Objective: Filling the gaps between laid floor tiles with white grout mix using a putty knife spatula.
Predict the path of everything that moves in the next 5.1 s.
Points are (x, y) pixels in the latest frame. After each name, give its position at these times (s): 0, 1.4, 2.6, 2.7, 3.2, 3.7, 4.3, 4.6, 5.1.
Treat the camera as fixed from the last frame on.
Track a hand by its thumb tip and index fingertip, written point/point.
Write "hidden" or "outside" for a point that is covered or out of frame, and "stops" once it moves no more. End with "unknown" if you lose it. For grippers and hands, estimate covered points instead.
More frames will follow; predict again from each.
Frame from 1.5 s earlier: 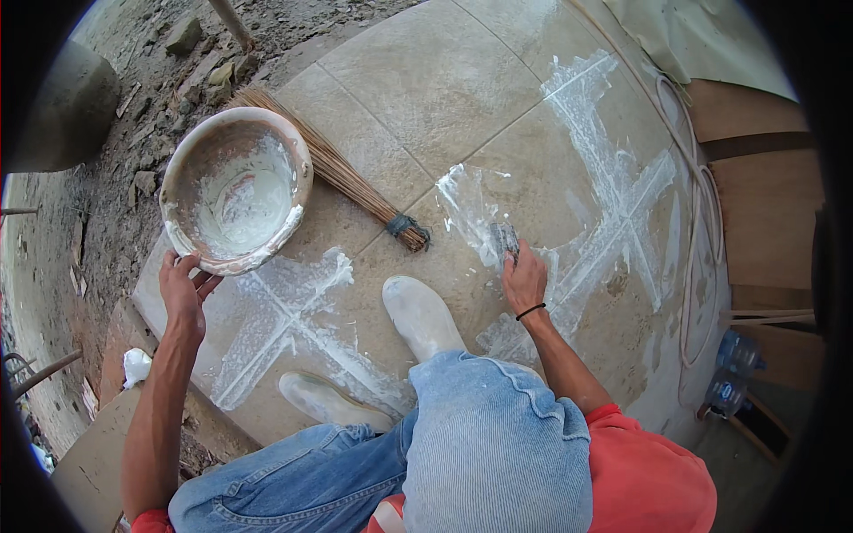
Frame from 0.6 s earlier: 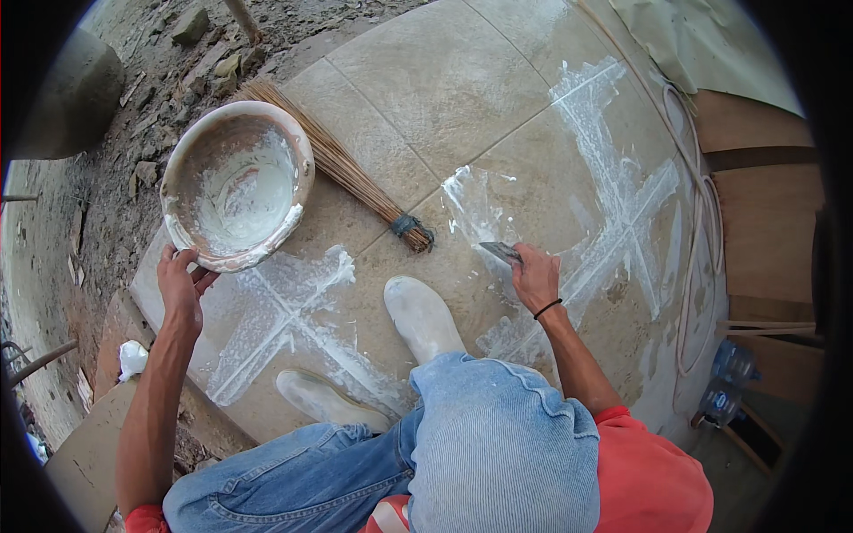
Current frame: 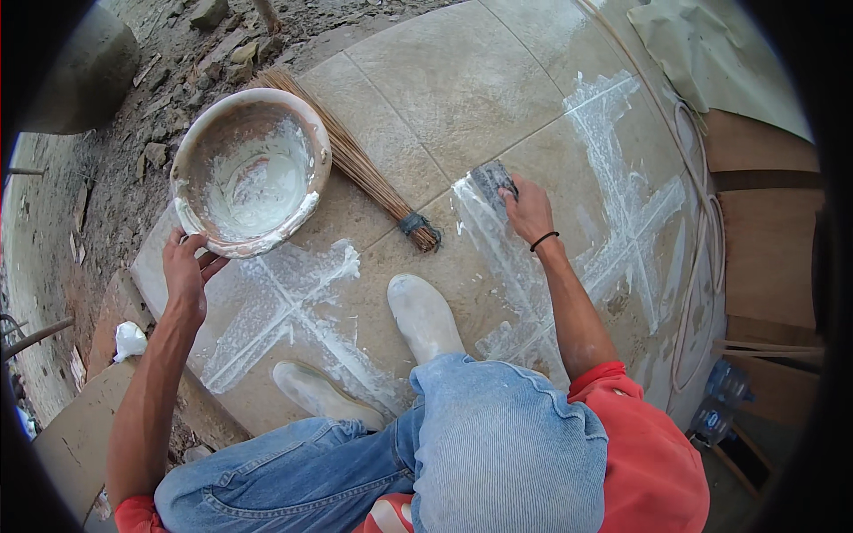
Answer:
round plastic basin of white grout: (251, 173) (250, 173) (108, 169) (82, 213) (75, 349) (173, 203) (246, 170) (249, 172) (227, 174)
flat putty knife spatula: (492, 184) (463, 215) (375, 207) (365, 203) (195, 266) (263, 163) (248, 181) (254, 196) (263, 176)
stick hand broom: (356, 163) (356, 163) (327, 139) (316, 138) (172, 226) (166, 256) stops
left hand: (199, 236)/(200, 223) (202, 233)/(201, 219) (92, 250)/(99, 241) (80, 299)/(84, 289) (104, 416)/(100, 402) (164, 268)/(158, 259) (214, 227)/(205, 212) (219, 222)/(207, 211) (209, 224)/(202, 215)
right hand: (504, 194)/(508, 192) (477, 213)/(482, 216) (381, 203)/(385, 192) (373, 201)/(377, 193) (195, 263)/(203, 267) (276, 175)/(271, 170) (257, 193)/(253, 187) (270, 190)/(271, 188) (290, 173)/(288, 165)

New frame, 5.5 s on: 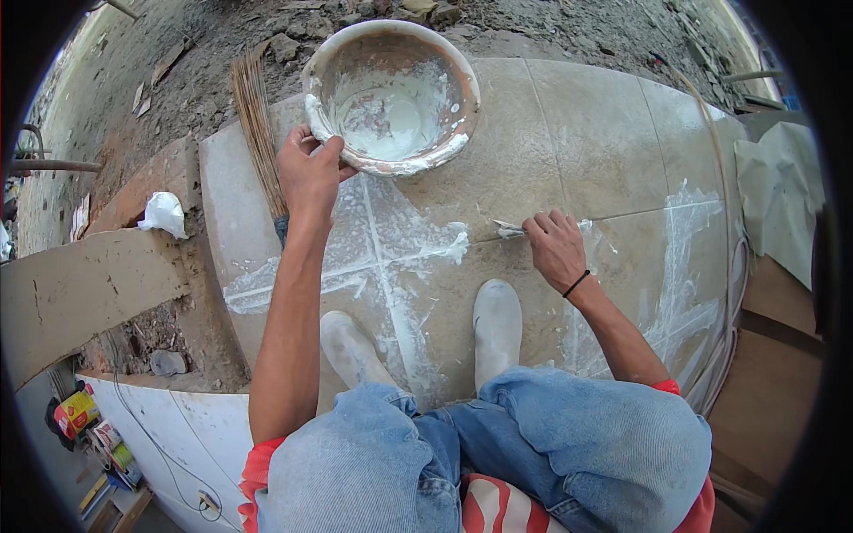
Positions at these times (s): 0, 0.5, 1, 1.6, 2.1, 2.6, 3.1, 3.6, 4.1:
flat putty knife spatula: (510, 227) (516, 233) (486, 238) (453, 238) (495, 228) (526, 231) (529, 198) (534, 225) (550, 216)
left hand: (339, 136)/(332, 128) (339, 137)/(332, 128) (339, 137)/(331, 128) (333, 138)/(326, 130) (339, 139)/(332, 131) (332, 146)/(328, 139) (339, 155)/(333, 146) (341, 210)/(327, 193) (323, 270)/(318, 254)
right hand: (535, 236)/(533, 234) (540, 234)/(534, 229) (513, 240)/(506, 235) (464, 247)/(475, 247) (521, 230)/(515, 230) (533, 236)/(540, 238) (547, 210)/(543, 205) (549, 242)/(543, 236) (560, 233)/(559, 229)

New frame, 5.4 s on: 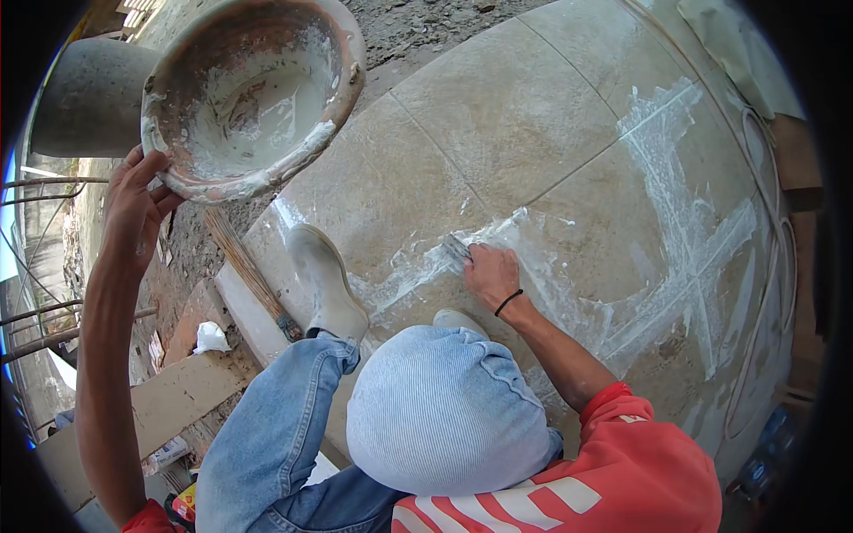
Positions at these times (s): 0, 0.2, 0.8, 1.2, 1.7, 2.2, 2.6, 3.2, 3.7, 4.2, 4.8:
round plastic basin of white grout: (253, 96) (290, 88) (400, 41) (444, 50) (484, 56) (486, 61) (480, 58) (477, 55) (480, 56) (482, 59) (493, 61)
flat putty knife spatula: (457, 251) (515, 212) (520, 211) (557, 200) (581, 200) (565, 222) (546, 204) (587, 193) (586, 182) (602, 166) (604, 174)
left hand: (162, 154)/(169, 141) (204, 131)/(211, 122) (338, 69)/(340, 64) (385, 69)/(385, 65) (428, 60)/(427, 58) (424, 67)/(429, 66) (420, 65)/(425, 65) (422, 65)/(425, 65) (423, 66)/(426, 63) (425, 68)/(430, 64) (435, 65)/(439, 63)
right hand: (471, 258)/(476, 256) (519, 223)/(525, 226) (535, 214)/(544, 221) (558, 202)/(562, 209) (580, 203)/(584, 212) (568, 220)/(571, 231) (554, 217)/(559, 220) (593, 193)/(595, 203) (593, 181)/(595, 192) (610, 169)/(616, 175) (609, 176)/(612, 185)

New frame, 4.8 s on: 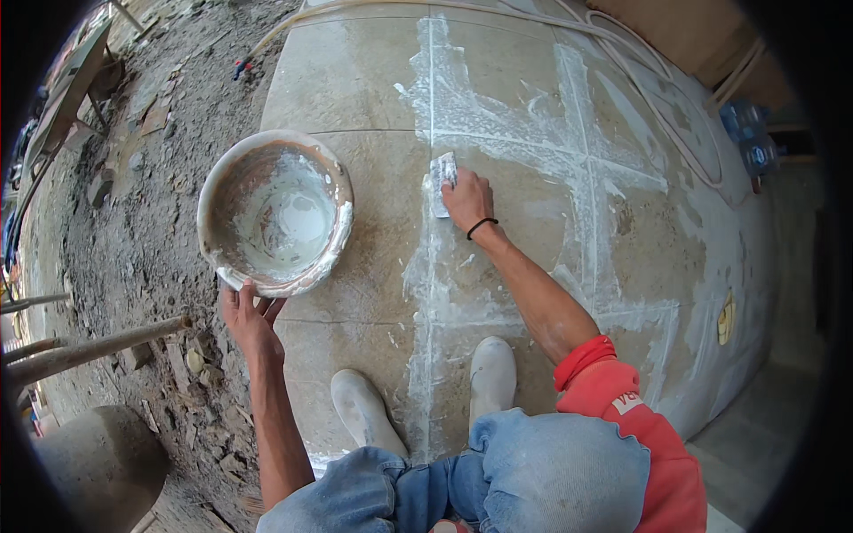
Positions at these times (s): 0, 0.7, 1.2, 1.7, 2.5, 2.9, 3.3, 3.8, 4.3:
round plastic basin of white grout: (276, 213) (335, 219) (321, 221) (319, 210) (301, 218) (297, 220) (294, 223) (288, 228) (250, 251)
flat putty knife spatula: (443, 184) (308, 198) (306, 223) (332, 182) (437, 152) (433, 156) (422, 188) (466, 163) (402, 161)
left hand: (247, 278)/(246, 267) (289, 262)/(281, 258) (262, 266)/(238, 247) (262, 249)/(237, 236) (254, 274)/(254, 265) (248, 276)/(249, 267) (246, 278)/(247, 269) (247, 290)/(250, 282) (227, 322)/(227, 312)
right hand: (448, 181)/(457, 182) (330, 201)/(324, 197) (304, 244)/(301, 243) (338, 190)/(346, 196) (446, 160)/(456, 166) (446, 163)/(452, 166) (434, 186)/(442, 183) (465, 159)/(478, 164) (419, 152)/(418, 150)

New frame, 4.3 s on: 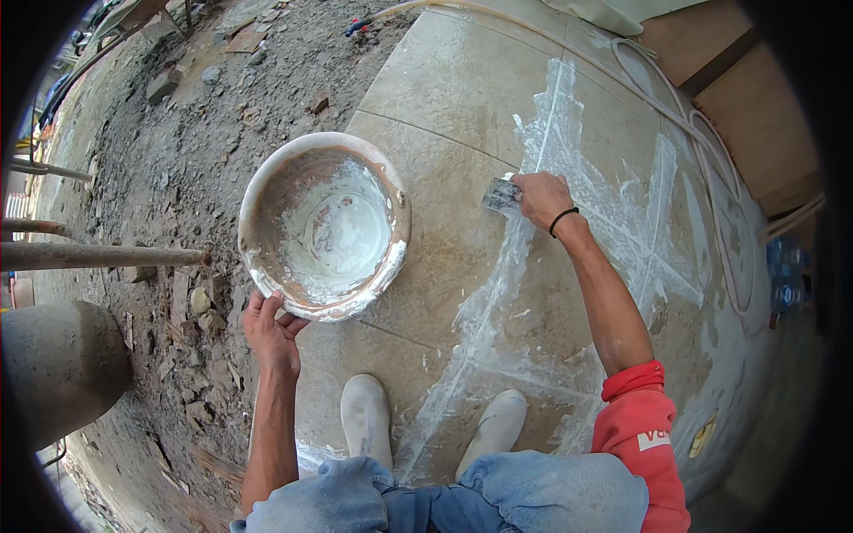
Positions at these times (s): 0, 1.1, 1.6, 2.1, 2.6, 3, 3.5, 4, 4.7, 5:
round plastic basin of white grout: (325, 227) (220, 189) (326, 173) (349, 144) (344, 124) (317, 128) (345, 148) (351, 160) stops
flat putty knife spatula: (503, 197) (564, 189) (585, 164) (566, 266) (515, 208) (493, 194) (519, 156) (489, 178) (502, 167) (502, 182)
left hand: (275, 292)/(276, 279) (121, 288)/(131, 272) (235, 196)/(243, 194) (275, 167)/(283, 165) (274, 152)/(281, 152) (256, 163)/(263, 163) (274, 167)/(281, 169) (281, 166)/(290, 171) stops
right hand: (523, 196)/(522, 193) (572, 184)/(574, 181) (600, 175)/(600, 170) (569, 264)/(572, 267) (519, 209)/(520, 208) (506, 203)/(512, 195) (534, 165)/(535, 161) (497, 182)/(507, 182) (524, 180)/(520, 179) (525, 192)/(519, 189)

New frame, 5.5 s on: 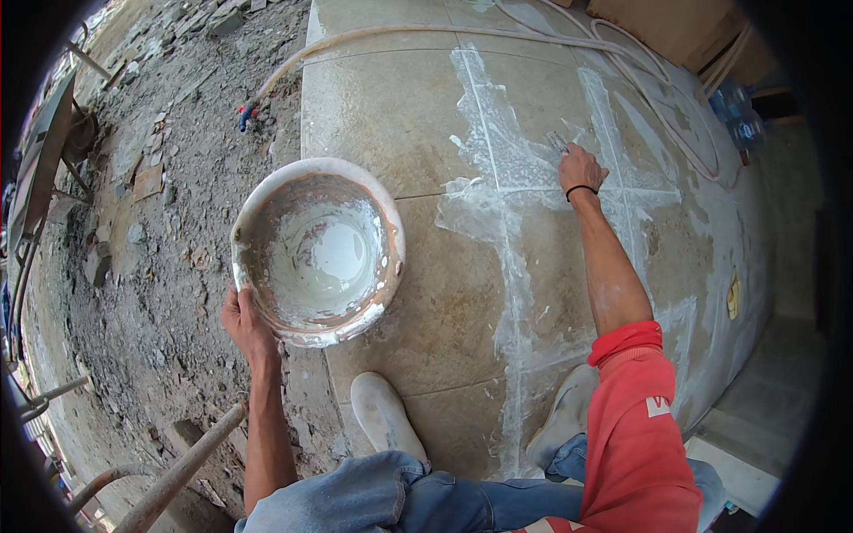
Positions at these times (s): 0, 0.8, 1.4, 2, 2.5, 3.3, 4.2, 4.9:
round plastic basin of white grout: (319, 252) (300, 250) (296, 251) (322, 247) (285, 263) (248, 286) (225, 288) (232, 268)
flat putty knife spatula: (558, 144) (539, 181) (568, 208) (515, 187) (453, 172) (426, 182) (456, 182) (452, 229)
left hand: (243, 284)/(256, 281) (223, 281)/(237, 281) (219, 283)/(232, 281) (244, 276)/(255, 289) (213, 296)/(228, 309) (188, 324)/(201, 338) (174, 339)/(189, 348) (169, 320)/(185, 326)
right hand: (571, 153)/(570, 152) (555, 195)/(558, 195) (575, 204)/(578, 205) (515, 182)/(518, 182) (465, 172)/(471, 171) (448, 172)/(448, 172) (461, 174)/(469, 173) (460, 225)/(463, 227)

